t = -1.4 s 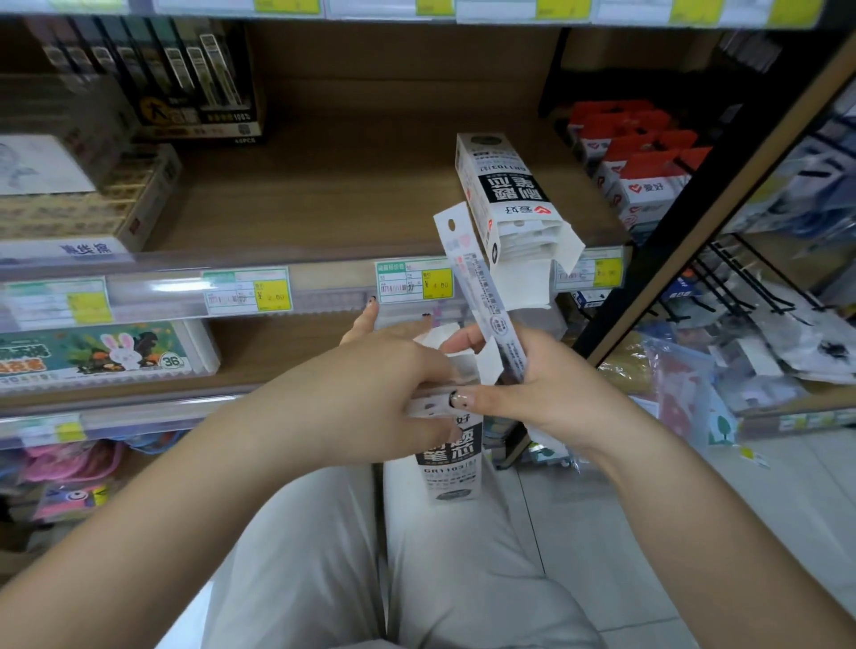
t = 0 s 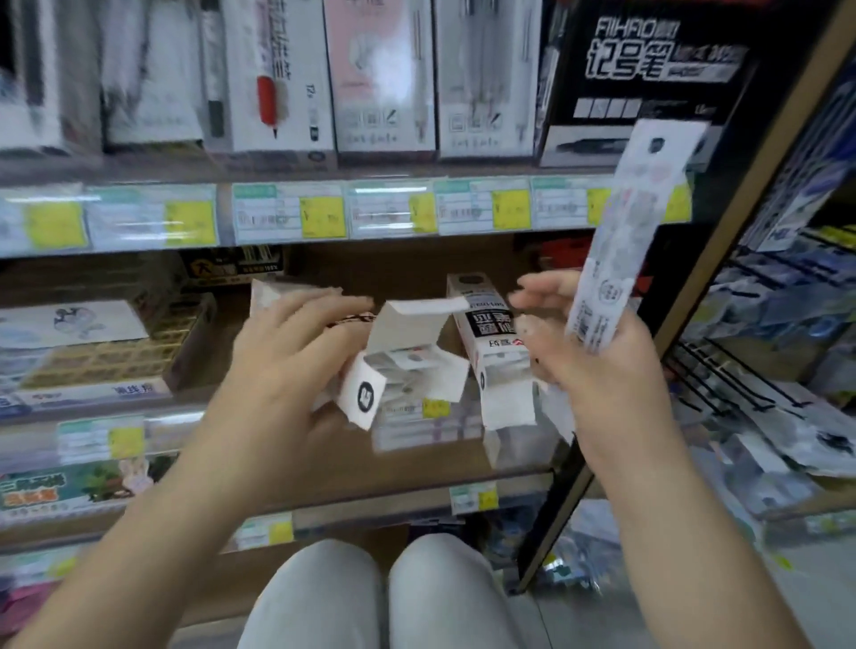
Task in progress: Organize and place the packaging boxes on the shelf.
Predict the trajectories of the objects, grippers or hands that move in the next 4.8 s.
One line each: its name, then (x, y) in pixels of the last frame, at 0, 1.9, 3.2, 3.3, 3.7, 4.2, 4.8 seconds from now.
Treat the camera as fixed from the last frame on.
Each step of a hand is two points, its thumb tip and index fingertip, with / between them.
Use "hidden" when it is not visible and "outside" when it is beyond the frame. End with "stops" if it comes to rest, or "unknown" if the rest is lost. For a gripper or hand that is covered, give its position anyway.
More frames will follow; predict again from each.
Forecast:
white and black pen refill box: (350, 345) (344, 325) stops
white and black pen refill box: (492, 335) (458, 510) (451, 528) stops
long white pen refill packet: (615, 261) (562, 478) (652, 466) (641, 441) (531, 412) (498, 427) (468, 473)
left hand: (369, 377)/(382, 325) (464, 535)/(434, 428) (415, 581)/(441, 531) (426, 585)/(446, 535) (440, 560)/(446, 531) (446, 554)/(449, 529) (424, 552)/(447, 519)
right hand: (509, 319)/(526, 289) (502, 513)/(533, 512) (657, 415)/(584, 435) (654, 406)/(561, 402) (453, 436)/(446, 448) (458, 451)/(442, 428) (461, 479)/(467, 497)

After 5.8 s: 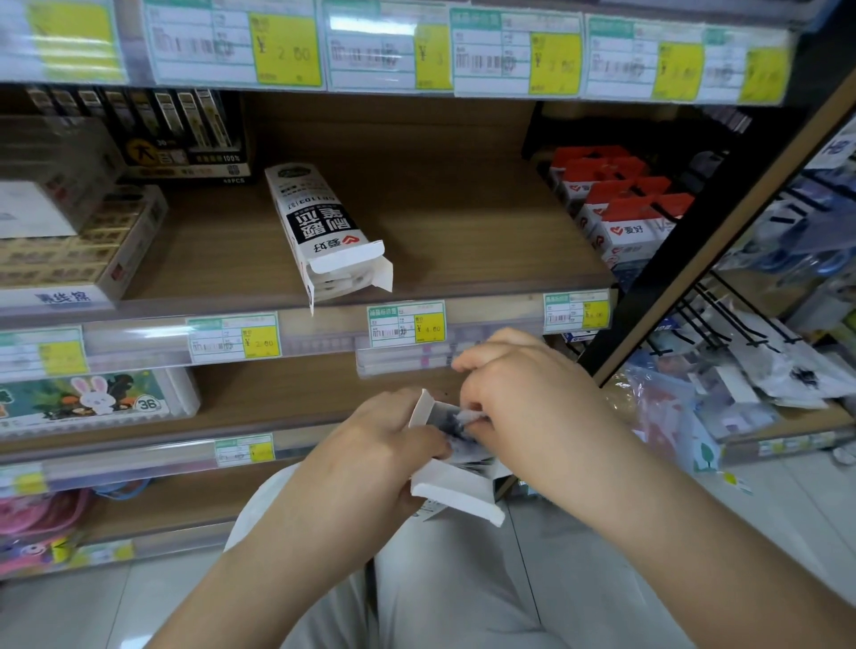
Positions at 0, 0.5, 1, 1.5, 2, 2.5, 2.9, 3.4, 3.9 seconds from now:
white and black pen refill box: (451, 463) (461, 479) (454, 469) (453, 472) (435, 442) (431, 444) (411, 449) (423, 469) (428, 462)
left hand: (418, 500)/(440, 463) (444, 475)/(455, 471) (448, 484)/(445, 473) (433, 475)/(448, 462) (417, 453)/(447, 381) (409, 458)/(433, 376) (399, 397)/(422, 370) (402, 432)/(424, 422) (410, 421)/(429, 423)
right hand: (471, 404)/(454, 392) (458, 403)/(437, 351) (464, 426)/(439, 414) (472, 452)/(451, 446) (482, 361)/(439, 367) (438, 389)/(435, 380) (454, 404)/(417, 369) (442, 432)/(427, 394) (454, 417)/(420, 416)

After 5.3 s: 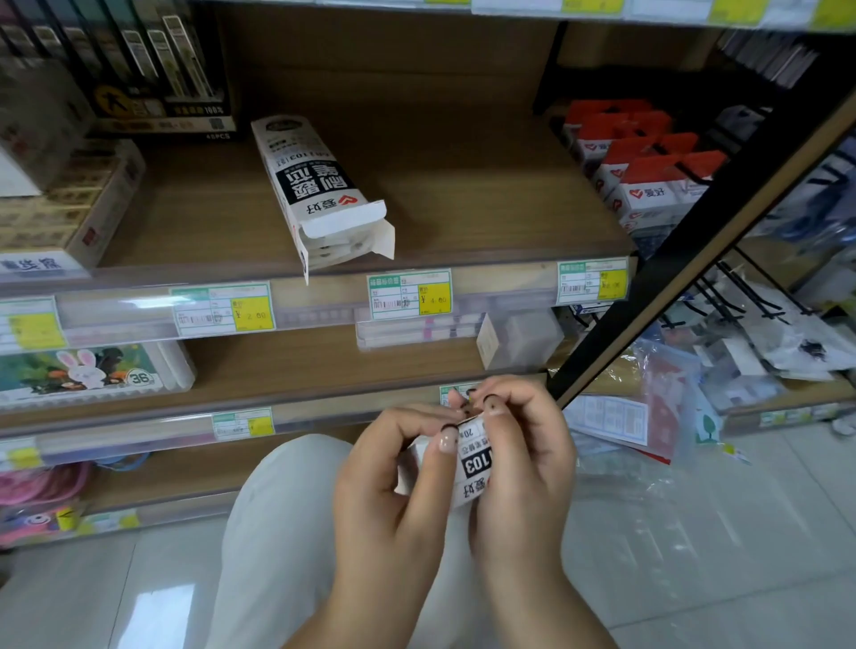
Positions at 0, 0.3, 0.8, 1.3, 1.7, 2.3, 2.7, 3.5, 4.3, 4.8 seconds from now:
white and black pen refill box: (317, 189) (317, 189) (317, 189) (317, 189) (317, 189) (317, 189) (317, 189) (317, 189) (302, 172) (428, 315)
white and black pen refill box: (461, 462) (461, 435) (454, 429) (454, 427) (442, 434) (472, 424) (677, 292) (490, 199) (510, 210) (510, 210)
left hand: (443, 427)/(459, 428) (443, 394)/(455, 412) (438, 383)/(445, 404) (440, 376)/(450, 390) (434, 373)/(438, 386) (509, 444)/(502, 393) (678, 288)/(742, 241) (326, 294)/(334, 223) (261, 228)/(293, 84) (400, 388)/(412, 370)
right hand: (485, 403)/(473, 406) (482, 381)/(475, 393) (481, 376)/(468, 385) (466, 367)/(459, 377) (453, 373)/(452, 365) (490, 365)/(495, 352) (588, 339)/(650, 233) (455, 250)/(471, 165) (356, 255)/(344, 30) (383, 380)/(434, 176)

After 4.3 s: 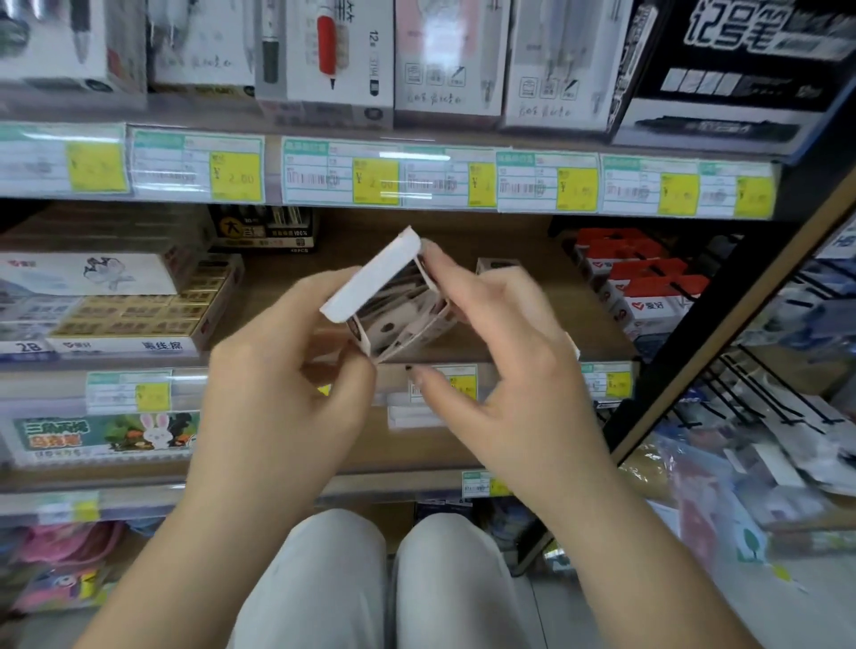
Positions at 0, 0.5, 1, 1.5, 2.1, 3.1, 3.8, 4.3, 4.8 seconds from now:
white and black pen refill box: (391, 308) (465, 403) (451, 525) (450, 528) (423, 499) (438, 487) (438, 485) (474, 489) (476, 494)
left hand: (359, 339)/(396, 266) (441, 457)/(450, 443) (457, 502)/(460, 455) (472, 484)/(454, 442) (427, 486)/(437, 465) (440, 453)/(453, 416) (433, 428)/(454, 413) (456, 419)/(483, 421) (458, 426)/(474, 414)
right hand: (417, 358)/(425, 235) (431, 448)/(474, 318) (423, 535)/(442, 464) (421, 529)/(435, 471) (411, 493)/(403, 454) (415, 465)/(459, 399) (462, 412)/(433, 392) (499, 422)/(476, 406) (498, 433)/(485, 419)

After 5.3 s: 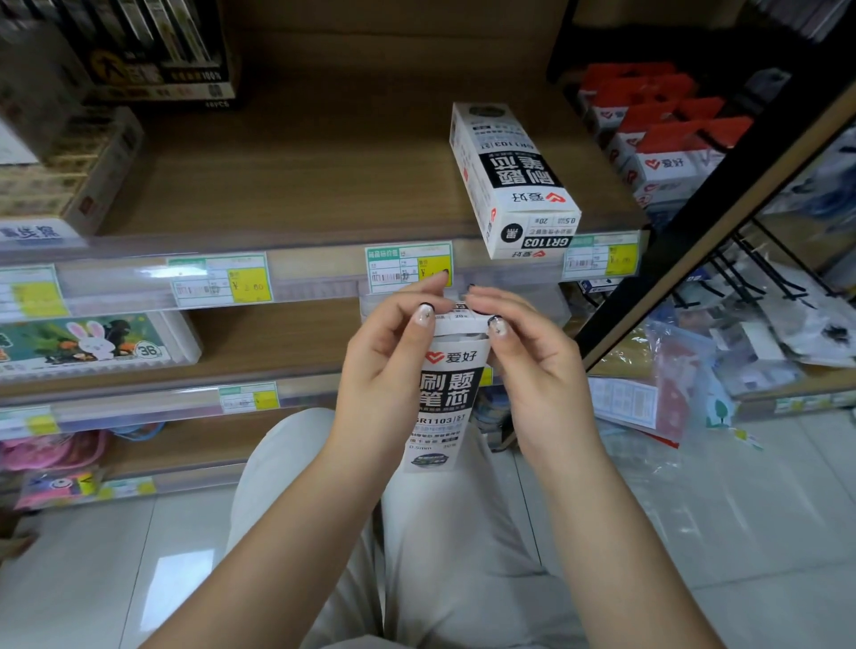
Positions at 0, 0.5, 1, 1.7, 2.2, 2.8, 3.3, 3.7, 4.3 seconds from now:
white and black pen refill box: (444, 385) (443, 385) (445, 386) (441, 386) (442, 387) (458, 381) (460, 385) (451, 359) (238, 166)
white and black pen refill box: (514, 178) (514, 178) (514, 178) (514, 178) (514, 178) (514, 178) (514, 178) (514, 178) (486, 158)
left hand: (432, 308)/(459, 307) (428, 306)/(453, 312) (444, 332)/(455, 325) (434, 330)/(446, 330) (432, 321)/(450, 307) (454, 326)/(463, 314) (467, 333)/(467, 318) (459, 347)/(478, 208) (239, 263)/(246, 182)
right hand: (485, 314)/(460, 295) (484, 317)/(457, 301) (479, 323)/(460, 297) (479, 325)/(462, 304) (474, 333)/(469, 305) (492, 335)/(486, 309) (487, 347)/(476, 323) (459, 348)/(453, 260) (471, 195)/(504, 139)

